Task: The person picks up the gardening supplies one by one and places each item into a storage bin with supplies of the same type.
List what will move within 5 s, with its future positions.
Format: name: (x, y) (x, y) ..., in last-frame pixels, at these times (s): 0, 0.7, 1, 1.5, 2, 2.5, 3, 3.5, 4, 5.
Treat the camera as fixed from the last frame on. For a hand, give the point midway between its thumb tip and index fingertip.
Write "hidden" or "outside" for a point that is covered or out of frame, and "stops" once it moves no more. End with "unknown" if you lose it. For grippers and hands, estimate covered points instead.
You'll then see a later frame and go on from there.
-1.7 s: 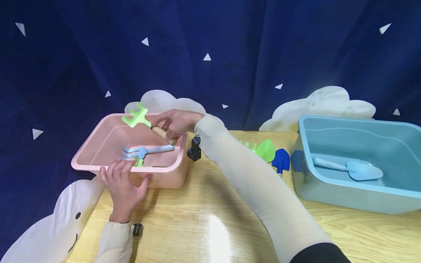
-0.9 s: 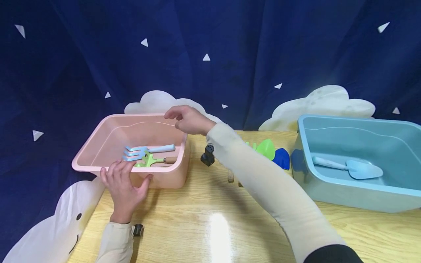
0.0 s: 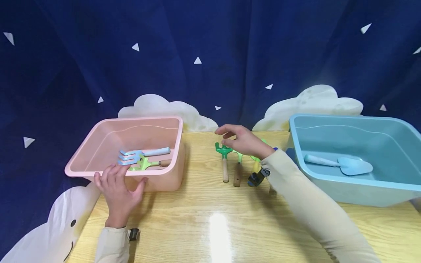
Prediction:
right hand: (221, 138) (231, 150) (230, 153) (227, 157) (226, 159) (224, 162) (225, 163) (226, 159) (227, 161) (226, 163)

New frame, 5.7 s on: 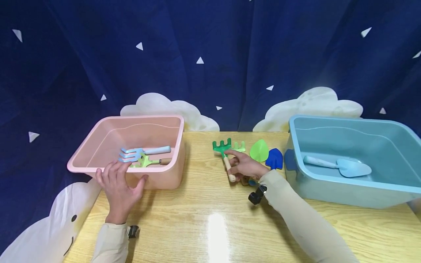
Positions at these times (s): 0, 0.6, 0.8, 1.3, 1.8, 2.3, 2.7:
dark green rake with pale wooden handle: (226, 159) (223, 152) (222, 149) (215, 147) (213, 142) (198, 132) (180, 127)
right hand: (227, 161) (226, 155) (225, 153) (220, 152) (220, 147) (204, 137) (188, 133)

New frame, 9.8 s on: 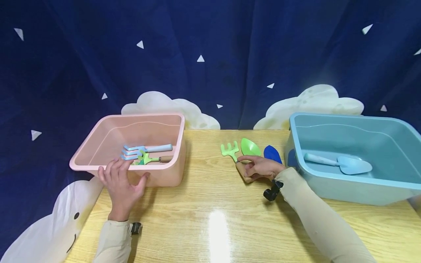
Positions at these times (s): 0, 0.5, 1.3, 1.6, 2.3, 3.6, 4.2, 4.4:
light green rake with brown wooden handle: (236, 160) (234, 159) (228, 150) (225, 148) (210, 136) (180, 117) (169, 114) (165, 117)
right hand: (243, 167) (242, 167) (235, 159) (233, 156) (218, 146) (191, 125) (179, 122) (176, 124)

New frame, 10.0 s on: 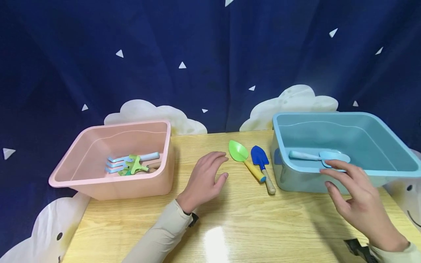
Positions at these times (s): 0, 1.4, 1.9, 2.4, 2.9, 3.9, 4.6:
left hand: (228, 166) (240, 164) (240, 165) (250, 166) (253, 169) (249, 162) (254, 159)
right hand: (326, 177) (364, 171) (362, 170) (365, 171) (365, 171) (363, 171) (366, 172)

